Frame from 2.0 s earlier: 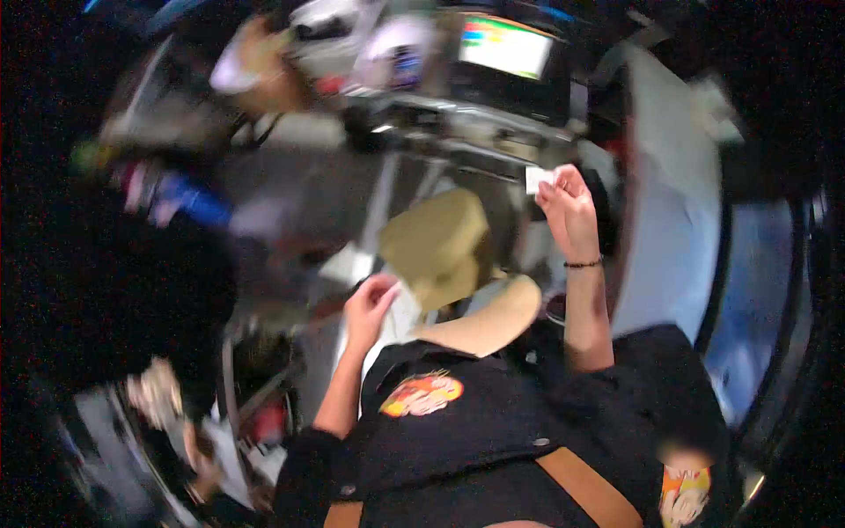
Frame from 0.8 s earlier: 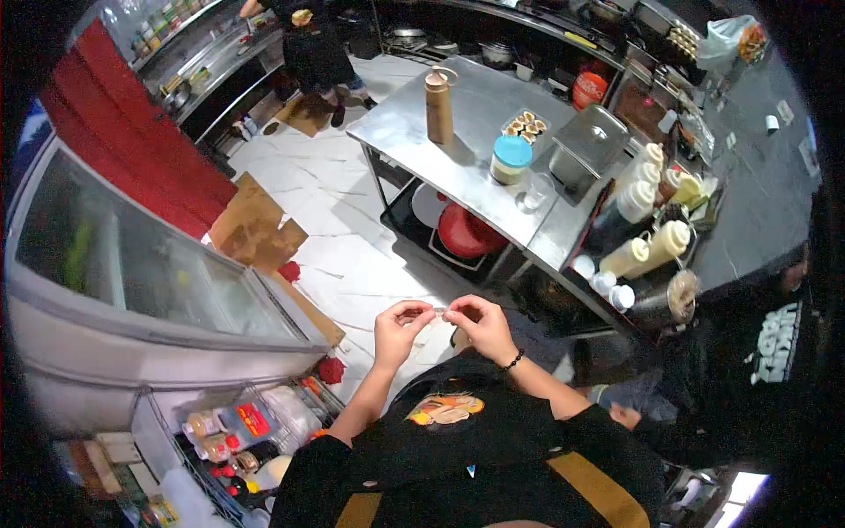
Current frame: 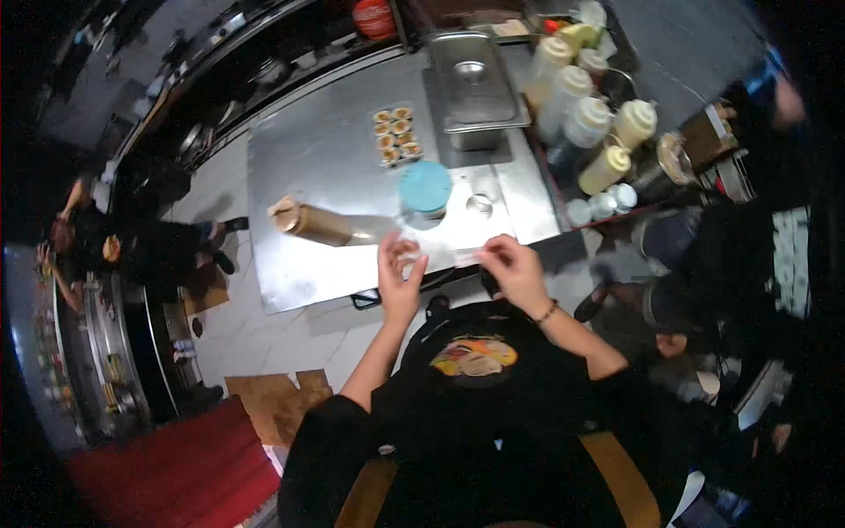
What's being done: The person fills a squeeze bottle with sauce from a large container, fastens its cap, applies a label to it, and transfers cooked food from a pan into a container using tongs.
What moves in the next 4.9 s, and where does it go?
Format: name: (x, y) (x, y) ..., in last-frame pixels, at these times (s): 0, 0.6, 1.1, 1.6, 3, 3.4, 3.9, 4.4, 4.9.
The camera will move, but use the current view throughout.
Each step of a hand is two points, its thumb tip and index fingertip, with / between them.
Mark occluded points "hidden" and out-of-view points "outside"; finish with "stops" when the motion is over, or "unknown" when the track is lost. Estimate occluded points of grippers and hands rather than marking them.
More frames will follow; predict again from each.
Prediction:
squeeze bottle of tan sauce: (314, 223) (312, 220) (320, 217) (424, 300) (727, 319) (754, 258) (772, 210) (784, 197) (786, 190)
white handwritten paper label: (467, 256) (407, 295) (388, 286) (413, 290) (739, 315) (767, 252) (780, 204) (791, 193) (792, 185)
left hand: (416, 254)/(389, 237) (316, 221)/(290, 202) (330, 211)/(305, 196) (433, 311)/(421, 248) (739, 308)/(743, 290) (767, 248)/(768, 241) (781, 203)/(780, 196) (791, 189)/(788, 173) (791, 183)/(793, 178)
right hand: (479, 253)/(481, 249) (417, 292)/(422, 289) (397, 284)/(403, 279) (426, 287)/(438, 286) (749, 316)/(742, 293) (769, 254)/(764, 244) (783, 207)/(779, 205) (793, 193)/(786, 185) (793, 186)/(788, 178)

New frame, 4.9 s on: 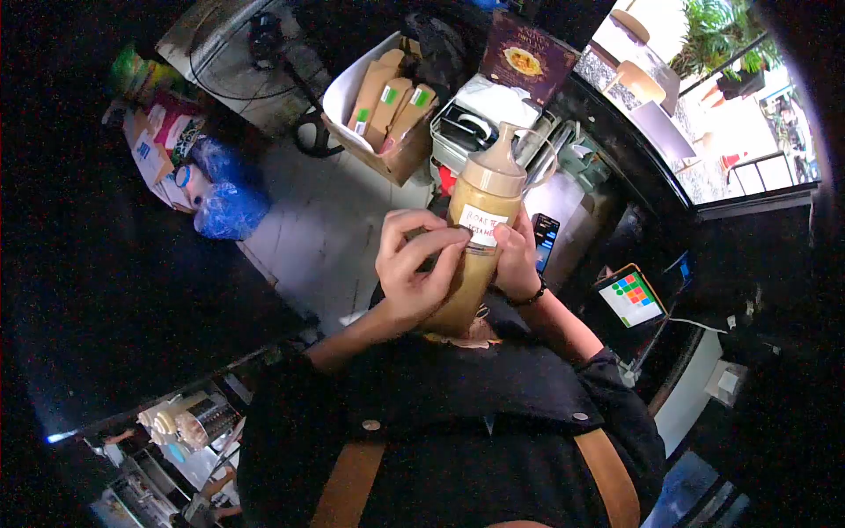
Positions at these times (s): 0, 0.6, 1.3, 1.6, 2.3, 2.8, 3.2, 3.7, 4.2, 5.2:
squeeze bottle of tan sauce: (474, 244) (457, 210) (430, 210) (425, 211) (425, 203) (407, 204) (391, 201) (391, 190) (396, 187) (414, 188)
white handwritten paper label: (483, 226) (456, 195) (441, 199) (435, 194) (434, 185) (414, 188) (400, 184) (393, 176) (396, 172) (424, 166)
left hand: (461, 238)/(452, 222) (458, 212)/(437, 188) (424, 192)/(423, 143) (416, 182)/(430, 134) (415, 175)/(426, 143) (395, 177)/(405, 146) (379, 172)/(386, 146) (375, 159)/(382, 141) (379, 156)/(389, 140) (408, 153)/(412, 132)
right hand: (493, 220)/(485, 178) (473, 201)/(485, 160) (454, 196)/(455, 154) (443, 191)/(457, 143) (455, 183)/(460, 142) (506, 133)/(503, 130) (506, 138)/(502, 140) (516, 138)/(512, 139) (519, 142)/(519, 145) (528, 120)/(521, 111)

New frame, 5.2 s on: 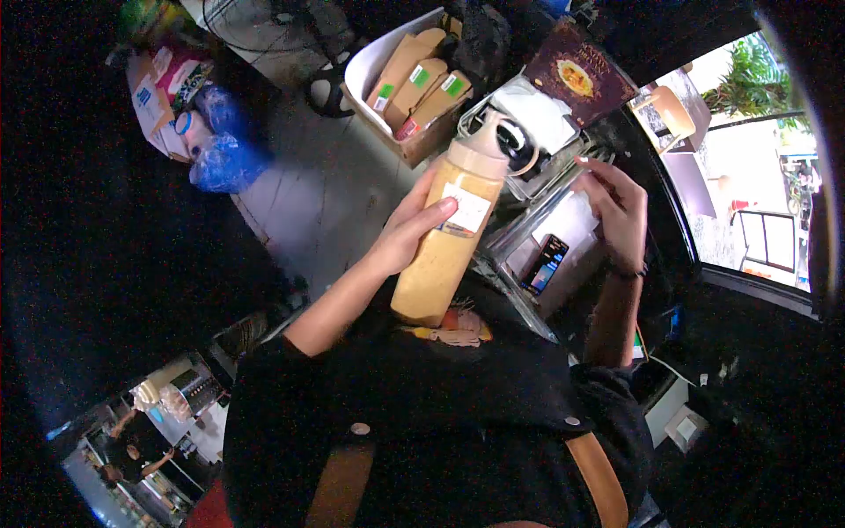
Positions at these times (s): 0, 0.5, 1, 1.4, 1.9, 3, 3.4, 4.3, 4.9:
squeeze bottle of tan sauce: (448, 231) (461, 245) (455, 248) (453, 245) (450, 241) (442, 240) (438, 240) (447, 238) (424, 229)
white handwritten paper label: (463, 207) (494, 224) (484, 228) (478, 225) (466, 222) (454, 220) (452, 220) (465, 233) (433, 226)
strip of clear tape: (576, 176) (511, 212) (489, 202) (487, 197) (471, 198) (461, 197) (459, 197) (503, 226) (465, 224)
left hand: (452, 196)/(454, 157) (484, 216)/(477, 160) (480, 220)/(466, 161) unknown
right hand: (583, 175)/(578, 159) (507, 227)/(515, 187) (482, 207)/(508, 184) (478, 195)/(504, 179) (465, 197)/(490, 181) (466, 201)/(488, 183) (469, 204)/(488, 181) (535, 211)/(538, 201) (472, 239)/(479, 214)

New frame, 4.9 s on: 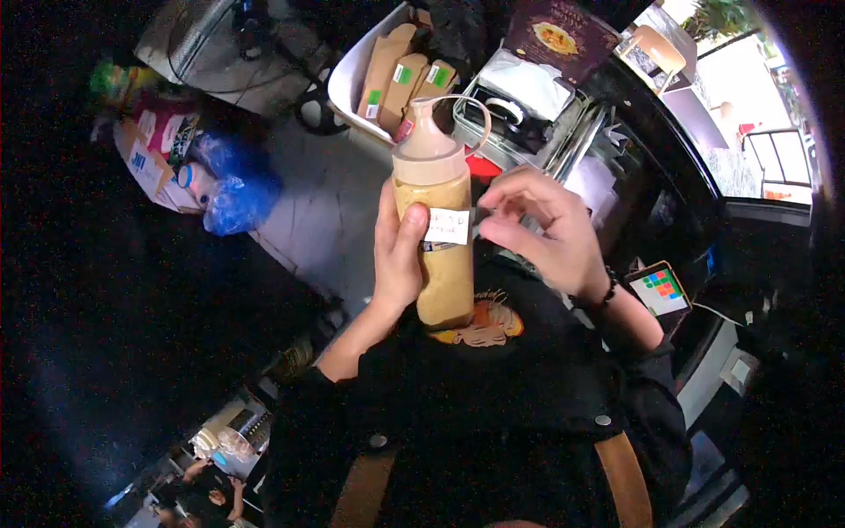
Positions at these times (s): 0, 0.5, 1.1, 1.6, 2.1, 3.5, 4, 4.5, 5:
squeeze bottle of tan sauce: (438, 231) (427, 238) (439, 239) (434, 238) (428, 234) (411, 237) (419, 228) (457, 222) (467, 237)
white handwritten paper label: (446, 226) (421, 239) (437, 236) (433, 232) (420, 218) (394, 222) (405, 210) (465, 198) (475, 210)
strip of clear tape: (477, 218) (461, 218) (466, 219) (455, 215) hidden hidden hidden hidden hidden
strip of clear tape: hidden hidden hidden hidden hidden hidden (550, 138) (525, 188) (479, 232)
left hand: (416, 198)/(416, 165) (386, 217)/(404, 186) (398, 212)/(417, 176) (388, 207)/(418, 172) (362, 204)/(420, 174) (410, 229)/(396, 181) (423, 217)/(409, 171) (484, 234)/(435, 145) (467, 270)/(431, 150)
right hand: (488, 232)/(489, 204) (475, 214)/(477, 209) (474, 214)/(476, 207) (458, 210)/(474, 192) (456, 187)/(461, 173) (559, 133)/(550, 132) (552, 135)/(559, 135) (542, 187)/(527, 171) (490, 234)/(495, 201)

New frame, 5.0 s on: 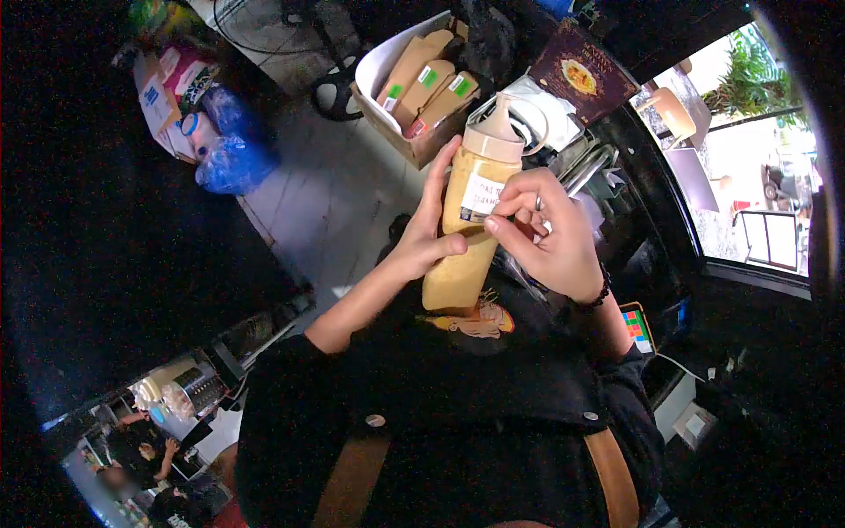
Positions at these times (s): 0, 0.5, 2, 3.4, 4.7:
squeeze bottle of tan sauce: (471, 218) (466, 224) (470, 231) (442, 201) (413, 194)
white handwritten paper label: (485, 194) (481, 197) (491, 213) (442, 189) (402, 178)
strip of clear tape: (483, 215) (473, 218) (492, 235) (465, 210) hidden
left hand: (470, 242)/(453, 136) (461, 208)/(452, 140) (472, 212)/(456, 155) (418, 177)/(412, 126) (368, 179)/(367, 131)
right hand: (493, 219)/(505, 190) (481, 217)/(498, 196) (530, 234)/(537, 215) (474, 196)/(481, 189) (541, 143)/(538, 145)

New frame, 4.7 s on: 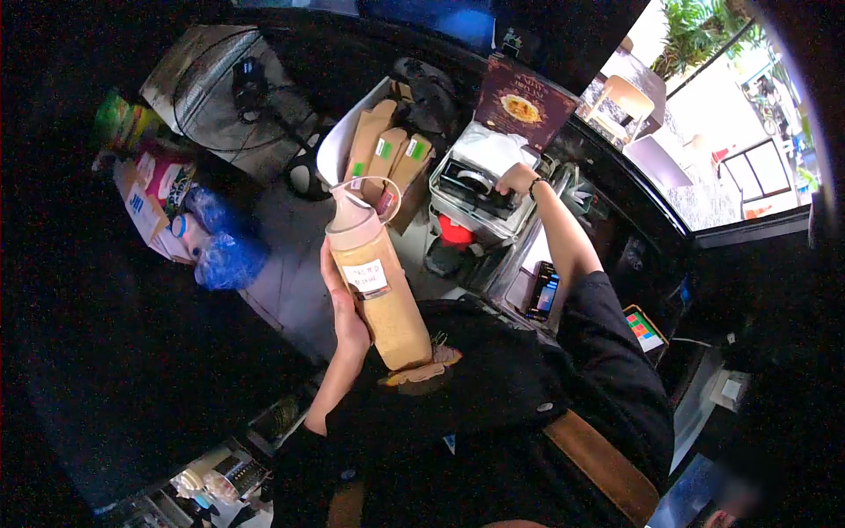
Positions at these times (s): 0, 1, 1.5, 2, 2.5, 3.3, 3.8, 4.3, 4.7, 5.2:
squeeze bottle of tan sauce: (378, 288) (390, 270) (394, 273) (390, 279) (391, 284) (242, 493) outside (219, 514) (214, 504) (219, 526)
white handwritten paper label: (364, 276) (379, 259) (385, 258) (384, 263) (400, 263) (245, 483) outside hidden hidden hidden
strip of clear tape: hidden hidden hidden (520, 209) (440, 253) hidden hidden hidden hidden outside
left hand: (333, 289)/(328, 237) (350, 268)/(346, 218) (357, 267)/(348, 219) (353, 274)/(352, 224) (412, 291)/(363, 222) (260, 480)/(217, 500) outside (221, 509)/(210, 512) (222, 502)/(203, 497) outside
right hand: (502, 183)/(500, 186) (518, 193)/(521, 194) (517, 199)/(519, 199) (523, 202)/(528, 201) (451, 267)/(432, 230) (329, 449)/(284, 436) outside outside outside outside

